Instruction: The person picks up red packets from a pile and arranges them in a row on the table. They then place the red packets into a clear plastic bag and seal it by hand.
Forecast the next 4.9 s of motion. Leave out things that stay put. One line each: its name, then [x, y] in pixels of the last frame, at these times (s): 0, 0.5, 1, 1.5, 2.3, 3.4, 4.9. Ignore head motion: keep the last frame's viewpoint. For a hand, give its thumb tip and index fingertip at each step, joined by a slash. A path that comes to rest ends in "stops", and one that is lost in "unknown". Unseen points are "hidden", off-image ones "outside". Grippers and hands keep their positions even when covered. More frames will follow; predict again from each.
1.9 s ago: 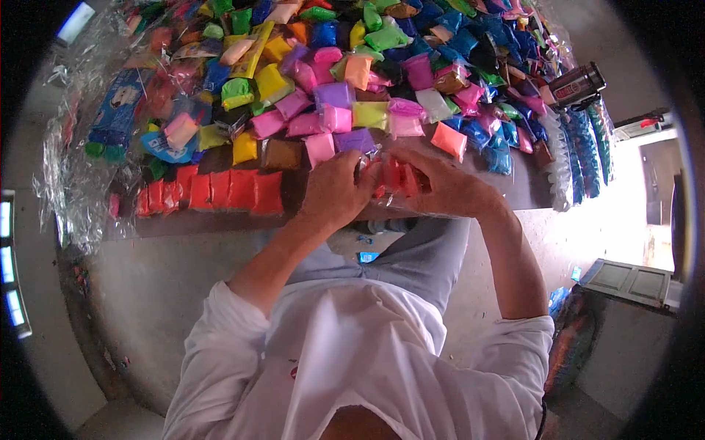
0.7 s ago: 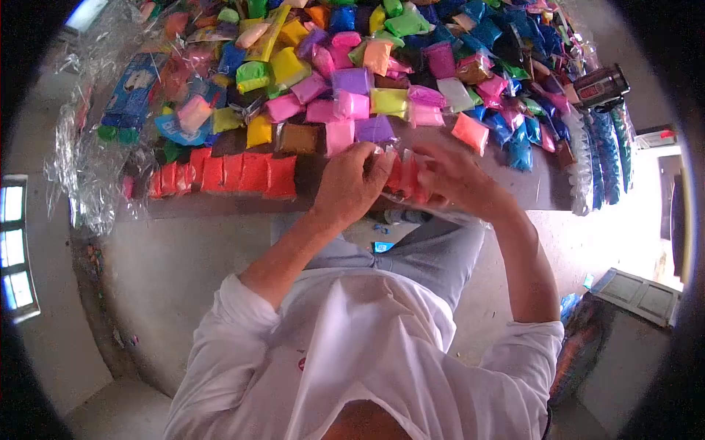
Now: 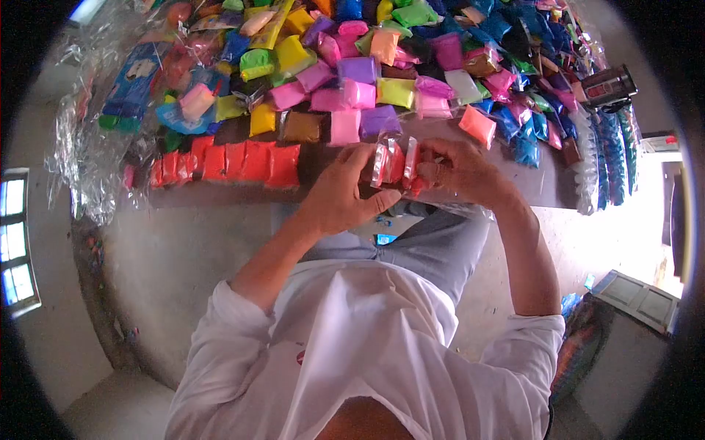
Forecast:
clear plastic bag: [424, 185] [424, 189] [417, 188] [401, 185] [402, 164] [391, 165] [397, 170]
stack of red packets: [398, 164] [398, 168] [390, 170] [356, 171] [350, 151] stops
left hand: [397, 191]/[379, 153] [393, 194]/[382, 153] [390, 194]/[381, 156] [367, 188]/[341, 155] [358, 164]/[334, 136] [347, 166]/[327, 144] [337, 151]/[323, 138]
right hand: [422, 171]/[419, 160] [415, 185]/[413, 166] [407, 192]/[399, 159] [386, 185]/[368, 155] [386, 154]/[374, 133] [386, 162]/[385, 155] [378, 146]/[381, 140]

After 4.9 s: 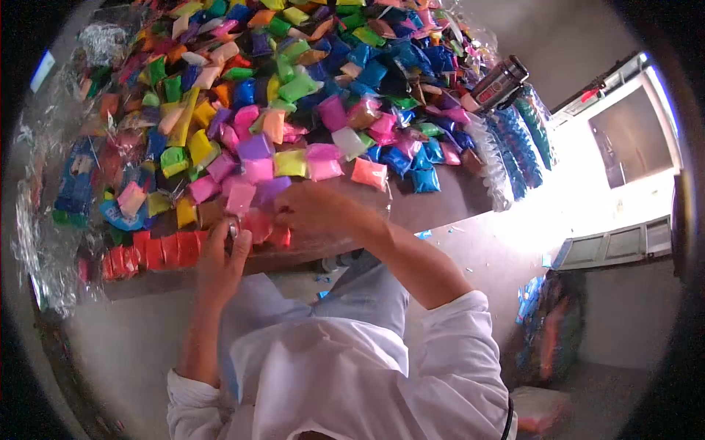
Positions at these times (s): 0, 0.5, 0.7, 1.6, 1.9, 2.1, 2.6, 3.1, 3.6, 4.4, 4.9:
clear plastic bag: [300, 235] [306, 227] [304, 227] [291, 231] [291, 231] [291, 231] [291, 231] [291, 231] [291, 231] [291, 231] [285, 235]
bunch of red packets: [187, 249] [187, 249] [187, 249] [187, 249] [187, 249] [187, 249] [175, 255] [164, 257] [165, 266] [326, 194] [309, 217]
left hand: [245, 232]/[235, 222] [253, 231]/[241, 222] [251, 233]/[240, 227] [267, 294]/[268, 291] [285, 300]/[283, 287] [274, 297]/[273, 288] [265, 295]/[269, 298] [259, 289]/[269, 297] [264, 290]/[271, 297] [235, 269]/[240, 272] [245, 229]/[241, 219]
right hand: [280, 219]/[284, 212] [280, 213]/[282, 208] [283, 220]/[283, 215] [269, 223]/[270, 218] [209, 285]/[192, 258] [202, 272]/[185, 244] [178, 271]/[163, 245] [160, 267]/[141, 239] [173, 280]/[151, 258] [307, 201]/[314, 187] [298, 214]/[302, 209]

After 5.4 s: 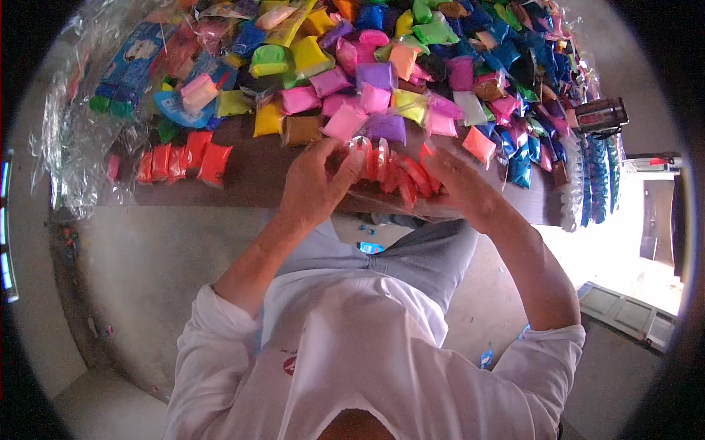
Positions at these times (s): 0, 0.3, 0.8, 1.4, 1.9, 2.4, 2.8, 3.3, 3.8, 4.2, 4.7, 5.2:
stack of red packets: [373, 162] [373, 161] [372, 159] [372, 158] [372, 157] [373, 157] [373, 155] [376, 159] [374, 164] [366, 164] [365, 174] [352, 174]
bunch of red packets: [419, 176] [417, 176] [414, 187] [409, 181] [414, 180] [414, 182] [411, 180] [408, 186] [404, 177] [411, 197] [411, 197] [409, 189]
left hand: [362, 156]/[349, 150] [359, 155]/[347, 149] [356, 155]/[347, 158] [358, 154]/[345, 159] [358, 154]/[344, 157] [358, 152]/[346, 158] [356, 153]/[344, 157] [354, 155]/[347, 159] [352, 152]/[341, 155] [354, 129]/[346, 133] [350, 125]/[345, 131] [330, 123]/[327, 130]
right hand: [418, 200]/[421, 169] [419, 202]/[422, 164] [415, 203]/[417, 147] [405, 193]/[402, 154] [409, 201]/[414, 139] [427, 207]/[418, 148] [420, 210]/[417, 152] [403, 179]/[404, 118] [385, 204]/[384, 149] [390, 184]/[383, 146] [382, 165]/[370, 172] [431, 199]/[410, 165]

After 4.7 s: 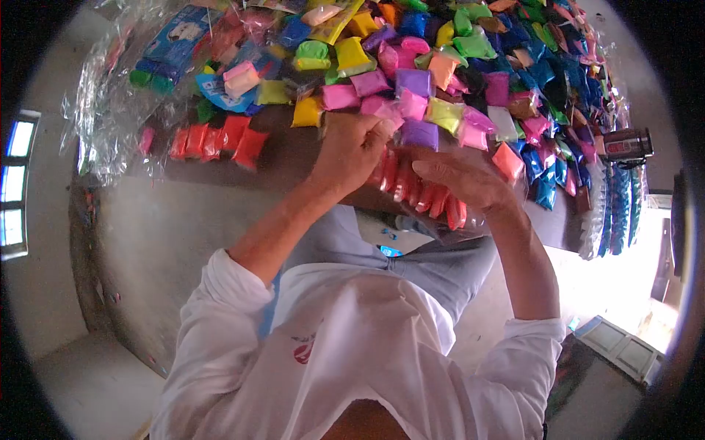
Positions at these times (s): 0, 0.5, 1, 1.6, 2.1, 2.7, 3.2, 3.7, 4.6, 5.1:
clear plastic bag: [425, 191] [429, 187] [431, 188] [434, 189] [442, 188] [433, 189] [418, 187] stops
stack of red packets: [397, 175] [382, 175] stops
bunch of red packets: [438, 202] [438, 194] [434, 198] [426, 193] stops
red packet: [456, 212] [454, 206] [449, 207] [445, 201] [445, 201] [445, 201] [445, 201] [442, 200] [444, 201] [449, 197]
left hand: [387, 127]/[381, 132] [367, 123]/[364, 129] [361, 124]/[364, 133] [362, 125]/[365, 137] [357, 127]/[362, 139] [355, 127]/[362, 138] [354, 128]/[359, 126] [353, 128]/[358, 139] stops
right hand: [414, 168]/[402, 173] [457, 208]/[440, 172] [460, 219]/[454, 192] [456, 239]/[453, 172] [525, 248]/[521, 209] [470, 242]/[477, 164] [437, 227]/[443, 161] [438, 223]/[448, 168] [445, 222]/[447, 174] [445, 212]/[452, 181]

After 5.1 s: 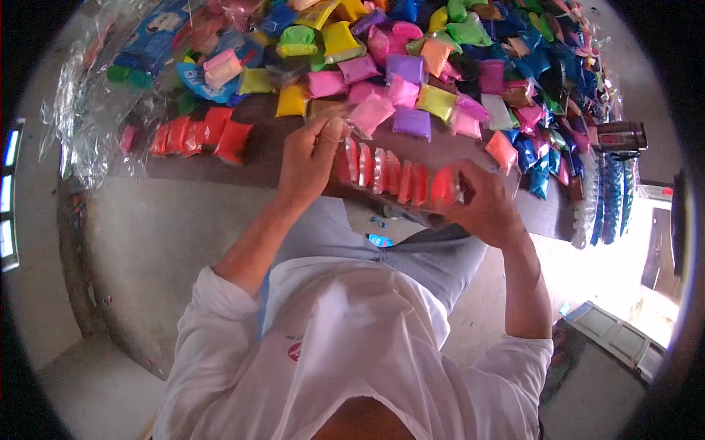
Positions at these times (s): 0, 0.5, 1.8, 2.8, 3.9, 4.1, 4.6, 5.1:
red packet: [443, 187] [436, 183] [403, 213] [403, 229] [401, 251] [397, 235] [399, 261] [452, 184]
left hand: [341, 120]/[346, 125] [312, 148]/[307, 142] [372, 215]/[378, 230] [372, 231]/[354, 254] [389, 226]/[368, 240] [379, 206]/[365, 227] [404, 232]/[383, 250] [389, 246]/[376, 252]
right hand: [440, 203]/[446, 172] [429, 204]/[441, 164] [435, 244]/[409, 235] [445, 239]/[419, 239] [432, 240]/[418, 229] [434, 244]/[437, 221] [393, 274]/[403, 233] [447, 195]/[464, 154]

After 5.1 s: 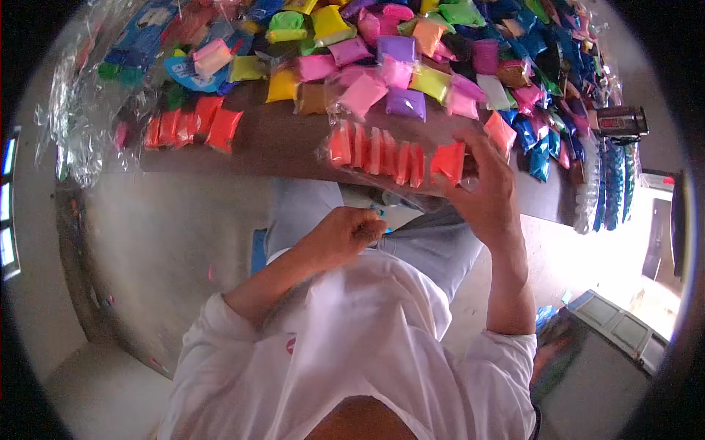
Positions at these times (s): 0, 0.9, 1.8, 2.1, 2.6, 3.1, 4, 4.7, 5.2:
red packet: [448, 163] [436, 172] stops
pair of red packets: [217, 123] [217, 123] [196, 117] [198, 125] [224, 138] [222, 140] [262, 170] [357, 236] [484, 163]
left hand: [385, 230]/[372, 237] [369, 218]/[357, 224] [349, 199]/[351, 199] [362, 193]/[366, 194] [353, 199]/[354, 197] [343, 198]/[343, 204] [300, 190]/[310, 200] [340, 183]/[360, 212] [407, 224]/[401, 238]
right hand: [444, 174]/[459, 130] [454, 177]/[447, 118] [189, 135]/[184, 101] [193, 142]/[178, 112] [215, 151]/[206, 119] [216, 162]/[199, 126] [245, 187]/[251, 153] [353, 250]/[371, 209] [485, 173]/[502, 146]

